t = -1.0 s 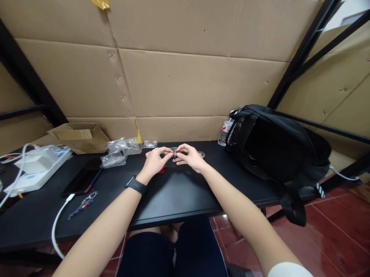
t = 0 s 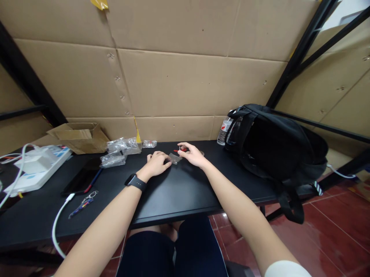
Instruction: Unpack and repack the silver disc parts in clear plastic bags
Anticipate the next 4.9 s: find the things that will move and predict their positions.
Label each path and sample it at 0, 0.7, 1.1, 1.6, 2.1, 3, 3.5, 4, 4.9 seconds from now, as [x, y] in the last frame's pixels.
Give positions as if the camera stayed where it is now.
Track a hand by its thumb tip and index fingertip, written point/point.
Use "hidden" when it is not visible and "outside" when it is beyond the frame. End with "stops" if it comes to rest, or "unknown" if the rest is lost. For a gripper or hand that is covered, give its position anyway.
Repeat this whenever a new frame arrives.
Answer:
silver disc with red insert: [182, 149] [183, 151] [183, 150] [182, 150] [183, 151] [185, 155] [187, 159] [180, 160] [174, 157]
silver disc with red insert: [183, 149] [184, 151] [184, 150] [184, 150] [184, 151] [186, 155] [188, 159] [181, 160] [175, 157]
small clear plastic bag: [174, 158] [177, 162] [180, 163] [181, 164] [182, 163] [175, 157] stops
left hand: [171, 163]/[171, 162] [175, 168]/[174, 169] [177, 172]/[177, 171] [178, 174]/[178, 174] [178, 173]/[180, 170] [173, 166]/[178, 163] [174, 170]/[179, 167] [174, 172]/[179, 168] [162, 158]/[172, 149]
right hand: [178, 152]/[177, 146] [179, 153]/[178, 148] [180, 153]/[178, 148] [179, 154]/[178, 149] [179, 154]/[178, 148] [182, 162]/[180, 154] [186, 167]/[184, 160] [182, 163]/[181, 159] [181, 152]/[178, 152]

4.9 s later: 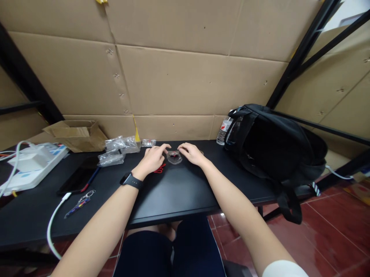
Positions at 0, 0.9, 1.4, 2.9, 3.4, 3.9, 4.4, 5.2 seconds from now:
small clear plastic bag: [174, 157] [174, 153] [173, 157] [155, 141] [163, 142] stops
silver metal disc: hidden hidden hidden [199, 153] [198, 153] [197, 152] [178, 148] [170, 148]
small red plastic insert: hidden hidden hidden hidden hidden [163, 166] [168, 153] [167, 149]
left hand: [161, 157]/[172, 148] [166, 154]/[165, 147] [170, 161]/[170, 159] [153, 158]/[154, 159] [165, 166]/[162, 167] [164, 166]/[161, 167] [166, 153]/[166, 153] [167, 150]/[168, 151]
right hand: [180, 151]/[177, 151] [182, 154]/[180, 146] [179, 160]/[176, 156] [165, 147]/[160, 143] [196, 159]/[194, 149] [199, 157]/[195, 150] [178, 156]/[176, 143] [169, 158]/[172, 147]

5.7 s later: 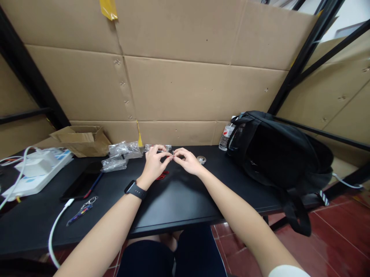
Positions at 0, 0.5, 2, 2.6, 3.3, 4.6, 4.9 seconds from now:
silver metal disc: [174, 155] [183, 168] stops
silver metal disc: [201, 159] hidden [171, 156] [171, 157] [172, 155] [183, 168] [183, 168]
small red plastic insert: [173, 155] [184, 165] hidden hidden hidden [173, 170] [173, 170]
small red plastic insert: hidden hidden [169, 155] [170, 156] [172, 155] [184, 164] [183, 164]
left hand: [171, 157]/[172, 157] [167, 171]/[167, 171] [169, 157]/[170, 157] [169, 157]/[169, 157] [169, 156]/[169, 156] [131, 159]/[135, 153] [138, 148]/[139, 144]
right hand: [174, 158]/[174, 160] [185, 164]/[186, 166] [170, 164]/[171, 152] [170, 163]/[175, 155] [173, 156]/[173, 157] [183, 160]/[181, 158] [184, 160]/[183, 158]

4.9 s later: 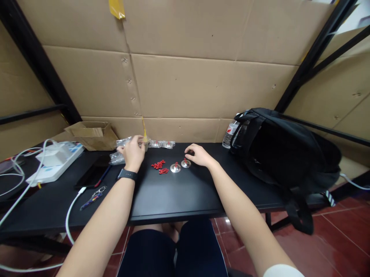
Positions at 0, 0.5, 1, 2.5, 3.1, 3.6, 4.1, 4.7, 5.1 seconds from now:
small clear plastic bag: [143, 142] [184, 151] [181, 146] [181, 146] [181, 146] [181, 146] [182, 147] [180, 153] [180, 155]
silver metal disc: [176, 168] [176, 168] [176, 169] [175, 151] [177, 152] [183, 145] [187, 146] [190, 155] [190, 161]
silver metal disc: [186, 163] [186, 163] [186, 164] [179, 151] [178, 152] [184, 145] [188, 146] [191, 155] [191, 161]
small red plastic insert: [176, 165] [176, 165] [176, 165] [173, 151] [176, 152] hidden hidden hidden hidden
small red plastic insert: [186, 160] [186, 160] [186, 160] [181, 151] hidden hidden hidden hidden hidden
left hand: [143, 143]/[144, 139] [173, 154]/[179, 154] [176, 165]/[176, 168] [172, 151]/[173, 153] [176, 153]/[175, 154] [170, 155]/[171, 154] [170, 156]/[174, 153] [177, 166]/[182, 164] [178, 170]/[184, 167]
right hand: [187, 156]/[186, 154] [190, 158]/[187, 159] [184, 152]/[185, 156] [180, 152]/[181, 152] [177, 156]/[176, 148] [182, 148]/[182, 141] [185, 147]/[184, 143] [190, 162]/[187, 154] [190, 168]/[189, 163]

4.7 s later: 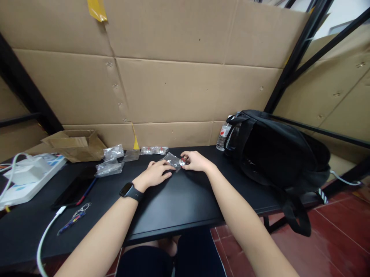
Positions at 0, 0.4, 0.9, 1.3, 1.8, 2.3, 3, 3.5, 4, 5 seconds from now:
silver metal disc: [183, 161] [184, 167] [178, 165] [177, 166] [177, 165] [175, 167] [175, 165] hidden hidden hidden
silver metal disc: [184, 161] [185, 167] [179, 165] [178, 166] [178, 165] [176, 167] [176, 165] hidden hidden hidden
left hand: [171, 174]/[176, 171] [171, 177]/[178, 174] [171, 176]/[177, 174] [171, 177]/[178, 174] [170, 179]/[177, 176] [169, 178]/[176, 175] [169, 180]/[177, 176] [160, 169]/[172, 169] [167, 163]/[167, 165] [168, 166]/[167, 166]
right hand: [184, 168]/[180, 160] [184, 174]/[183, 169] [179, 168]/[180, 167] [181, 168]/[178, 170] [180, 160]/[178, 163] [182, 168]/[179, 169] [176, 168]/[179, 163] [175, 163]/[176, 159] [179, 163]/[180, 163] [175, 163]/[174, 163]

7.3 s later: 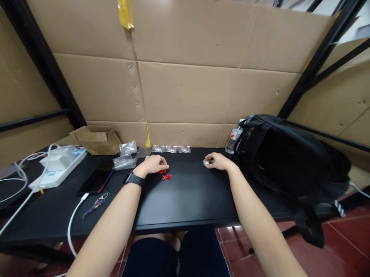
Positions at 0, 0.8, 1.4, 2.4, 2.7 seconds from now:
silver metal disc: [207, 162] [204, 157] [184, 156] stops
small red plastic insert: [167, 168] [179, 159] [180, 156] [181, 155] [183, 157]
left hand: [168, 167]/[165, 168] [178, 160]/[177, 159] [180, 157]/[181, 159] stops
right hand: [207, 167]/[204, 160] [204, 164]/[201, 154] [182, 165]/[184, 151] [185, 158]/[184, 157] [186, 158]/[185, 159]

